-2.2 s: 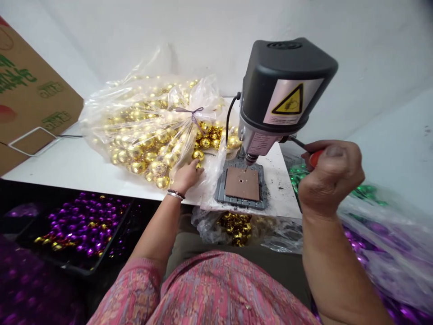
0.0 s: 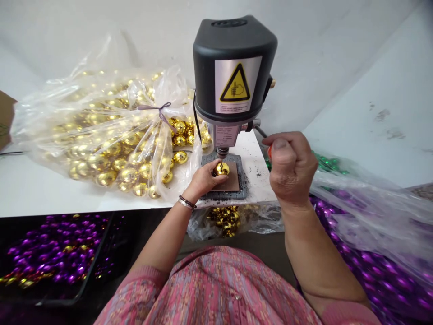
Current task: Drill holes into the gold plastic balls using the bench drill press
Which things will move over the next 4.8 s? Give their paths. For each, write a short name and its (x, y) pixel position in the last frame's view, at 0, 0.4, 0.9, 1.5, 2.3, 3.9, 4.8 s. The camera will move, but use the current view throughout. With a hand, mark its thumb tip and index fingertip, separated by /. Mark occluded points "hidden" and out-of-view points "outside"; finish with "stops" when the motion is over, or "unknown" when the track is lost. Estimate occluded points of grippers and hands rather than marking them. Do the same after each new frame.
drill press lever with red knob: (265, 140) (260, 141) (255, 149) (269, 129) (266, 134) (264, 138) (264, 139)
gold plastic ball: (222, 170) (223, 169) (222, 170) (223, 190) hidden hidden hidden
gold plastic ball: (180, 157) (180, 157) (180, 157) (180, 157) (186, 156) (2, 195) hidden
left hand: (226, 177)/(221, 160) (226, 177)/(222, 161) (226, 177)/(224, 165) (222, 196)/(221, 178) (188, 157)/(186, 155) (30, 210)/(44, 191) (184, 168)/(177, 157)
right hand: (279, 139)/(262, 145) (265, 151)/(254, 150) (257, 162)/(249, 158) (293, 108)/(270, 127) (287, 125)/(266, 135) (283, 134)/(266, 139) (285, 138)/(267, 142)

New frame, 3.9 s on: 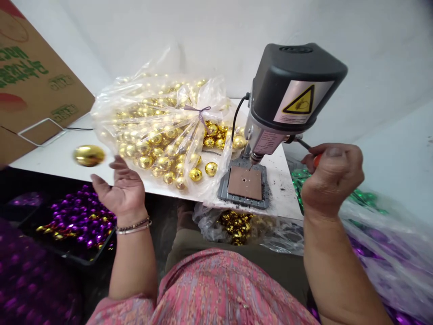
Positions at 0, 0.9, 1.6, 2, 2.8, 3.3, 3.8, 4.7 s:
drill press lever with red knob: (309, 150) (308, 151) (303, 152) (310, 152) (311, 150) (297, 157) (310, 149) (312, 149)
gold plastic ball: (211, 169) (207, 162) (236, 175) (243, 171) (249, 174) (249, 175) (249, 177) hidden
left hand: (100, 171)/(113, 159) (214, 166)/(208, 155) (242, 175)/(242, 172) (246, 175)/(242, 168) (248, 184)/(248, 167) (249, 185)/(250, 171) (248, 186)/(248, 169) (199, 173)/(200, 163)
right hand: (334, 148)/(309, 152) (335, 153)/(310, 155) (333, 154)/(306, 158) (331, 153)/(306, 156) (325, 156)/(303, 159) (302, 172)/(294, 167) (331, 150)/(308, 153) (343, 145)/(313, 149)

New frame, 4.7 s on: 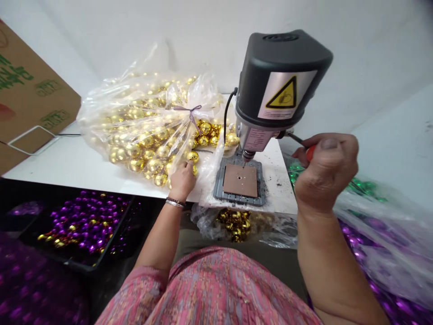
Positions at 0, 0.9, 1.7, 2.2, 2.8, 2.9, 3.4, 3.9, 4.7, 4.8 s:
drill press lever with red knob: (302, 144) (302, 145) (303, 140) (290, 150) (296, 149) (303, 140) (304, 140) (303, 141) (306, 106) (307, 107)
gold plastic ball: (191, 169) (235, 171) (244, 172) (244, 172) (243, 174) (241, 176) (240, 234) hidden hidden hidden
gold plastic ball: (193, 157) (193, 157) (193, 157) (193, 157) (193, 157) (193, 157) (199, 155) (202, 156) (232, 171) (233, 170)
left hand: (193, 173)/(194, 163) (237, 177)/(233, 166) (244, 181)/(242, 164) (244, 182)/(243, 165) (245, 183)/(242, 167) (243, 185)/(241, 169) (200, 157)/(202, 149) (210, 160)/(205, 157) (238, 174)/(234, 171) (238, 175)/(234, 171)
right hand: (331, 139)/(303, 144) (326, 143)/(300, 147) (316, 137)/(306, 151) (295, 167)/(286, 162) (312, 154)/(296, 155) (333, 134)/(306, 143) (337, 126)/(309, 140) (334, 133)/(306, 143) (338, 45)/(322, 80) (340, 36)/(316, 79)

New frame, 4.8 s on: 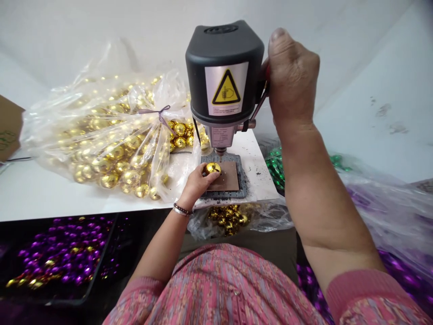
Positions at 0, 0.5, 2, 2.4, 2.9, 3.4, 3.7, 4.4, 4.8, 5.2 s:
drill press lever with red knob: (261, 99) (263, 116) (260, 124) (260, 126) (261, 129) (261, 131) (259, 131) stops
gold plastic ball: (212, 169) (220, 169) (232, 197) hidden hidden hidden hidden hidden hidden hidden
gold plastic ball: hidden (171, 159) (171, 159) (176, 155) (176, 159) (203, 177) (197, 181) hidden hidden hidden
gold plastic ball: hidden hidden hidden hidden hidden (170, 163) (170, 163) (170, 163) (173, 163) (197, 168)
left hand: (218, 173)/(213, 169) (224, 176)/(221, 164) (215, 182)/(213, 167) (181, 158)/(176, 153) (175, 153)/(178, 157) (201, 171)/(205, 170) (200, 176)/(202, 177) (177, 172)/(177, 166) (176, 167)/(176, 159) (195, 162)/(198, 165)
right hand: (274, 29)/(262, 72) (275, 70)/(275, 107) (285, 96)/(272, 115) (282, 104)/(270, 120) (282, 114)/(270, 125) (281, 120)/(266, 130) (278, 124)/(266, 130) (277, 131)/(267, 135) (274, 135)/(263, 136) (274, 135)/(263, 136)

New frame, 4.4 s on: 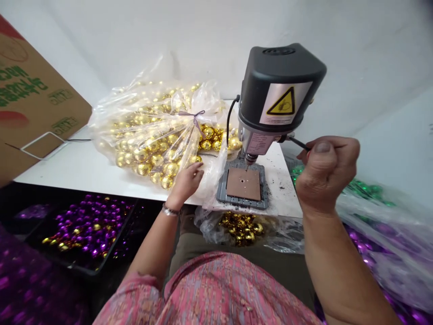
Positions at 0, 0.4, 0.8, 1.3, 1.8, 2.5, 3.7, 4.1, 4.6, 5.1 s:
drill press lever with red knob: (302, 145) (302, 144) (303, 145) (303, 144) (303, 145) (305, 146) (307, 148) (298, 149) (292, 153) (296, 151)
gold plastic ball: (196, 161) (198, 161) (223, 170) (235, 178) (228, 175) (233, 180) (242, 176) stops
left hand: (204, 170)/(204, 164) (201, 166)/(201, 158) (222, 164)/(224, 167) (240, 187)/(235, 169) (232, 178)/(228, 164) (236, 188)/(233, 168) (245, 184)/(246, 168) stops
right hand: (324, 144)/(309, 147) (319, 147)/(304, 147) (320, 147)/(304, 147) (321, 148)/(305, 150) (316, 149)/(303, 150) (318, 151)/(302, 152) (316, 152)/(301, 152) (303, 156)/(301, 165) (297, 164)/(291, 166) (305, 158)/(298, 160)

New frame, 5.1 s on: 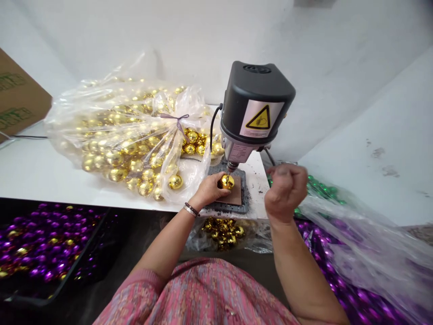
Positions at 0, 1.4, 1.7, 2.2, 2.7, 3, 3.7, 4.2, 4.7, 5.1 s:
gold plastic ball: (175, 181) (206, 179) (217, 178) (224, 179) (226, 181) (227, 182) (226, 182) (231, 212) hidden hidden
gold plastic ball: hidden hidden hidden hidden hidden hidden hidden hidden (176, 167) (190, 173)
left hand: (229, 191)/(229, 176) (207, 180)/(208, 173) (224, 181)/(217, 173) (229, 187)/(225, 173) (229, 190)/(226, 173) (229, 190)/(227, 174) (230, 191)/(227, 177) (203, 181)/(203, 173) (172, 175)/(173, 166) (188, 167)/(188, 163)
right hand: (279, 168)/(273, 169) (292, 156)/(278, 161) (292, 157)/(278, 162) (291, 159)/(276, 163) (276, 165)/(275, 173) (274, 172)/(269, 175) (290, 157)/(279, 165) (292, 151)/(283, 158) (290, 155)/(280, 161) (289, 157)/(279, 162)

